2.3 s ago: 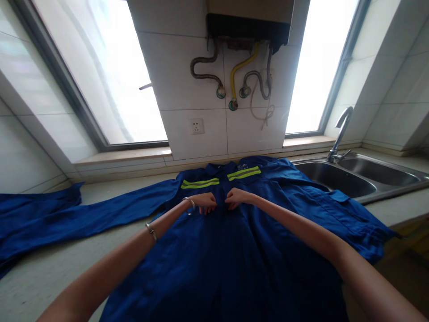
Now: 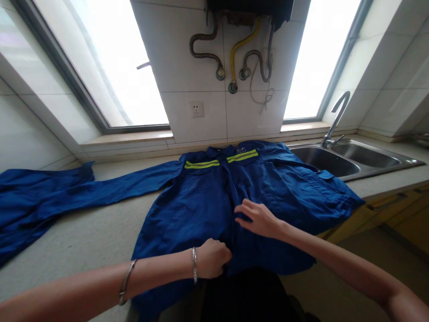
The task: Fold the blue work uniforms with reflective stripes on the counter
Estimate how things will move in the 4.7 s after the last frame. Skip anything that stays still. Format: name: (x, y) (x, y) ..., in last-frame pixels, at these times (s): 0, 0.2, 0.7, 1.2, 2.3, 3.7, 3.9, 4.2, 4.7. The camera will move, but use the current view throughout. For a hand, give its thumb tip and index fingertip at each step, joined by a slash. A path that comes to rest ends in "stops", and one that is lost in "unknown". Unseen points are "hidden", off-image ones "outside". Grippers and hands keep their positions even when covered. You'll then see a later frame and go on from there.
left hand: (221, 270)/(223, 266) (224, 263)/(221, 266) (251, 267)/(238, 231) (224, 265)/(234, 265) (237, 269)/(243, 259) (226, 172)/(224, 165) (223, 167)/(222, 163) (209, 164)/(207, 159) (208, 160)/(206, 159)
right hand: (239, 221)/(236, 213) (243, 291)/(235, 260) (248, 244)/(248, 239) (249, 250)/(250, 244) (255, 264)/(243, 247) unknown

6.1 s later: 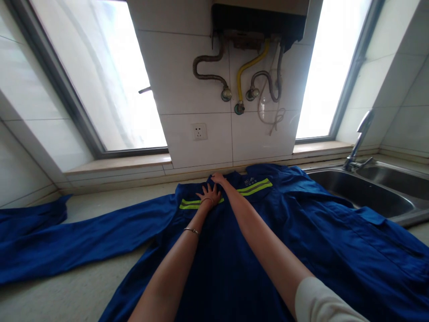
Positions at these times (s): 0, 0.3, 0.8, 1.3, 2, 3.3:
left hand: (220, 191)/(215, 184) (219, 191)/(212, 184) (220, 192)/(221, 186) (208, 181)/(210, 178) (212, 177)/(210, 178) (236, 193)/(235, 186)
right hand: (211, 177)/(212, 177) (214, 178)/(214, 173) (238, 175)/(237, 175) (239, 173)/(242, 173) (240, 170)/(238, 170) (235, 174)/(239, 172)

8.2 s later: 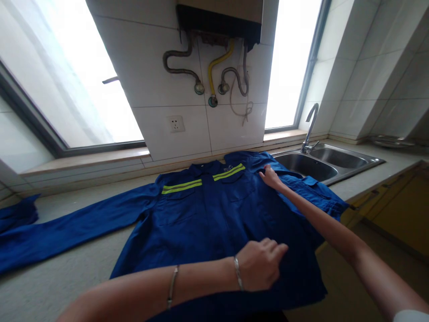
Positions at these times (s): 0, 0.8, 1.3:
left hand: (278, 271)/(288, 250) (227, 240)/(229, 220) (235, 262)/(234, 232)
right hand: (261, 172)/(265, 169) (286, 199)/(293, 202) (312, 261)/(304, 259)

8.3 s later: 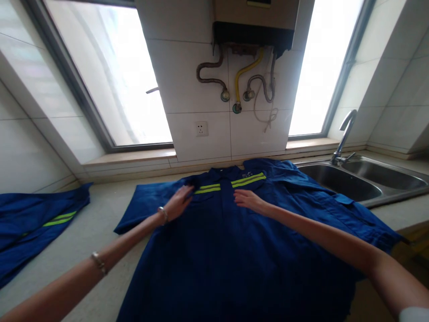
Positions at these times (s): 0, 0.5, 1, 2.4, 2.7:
right hand: (237, 197)/(234, 189) (220, 208)/(210, 209) unknown

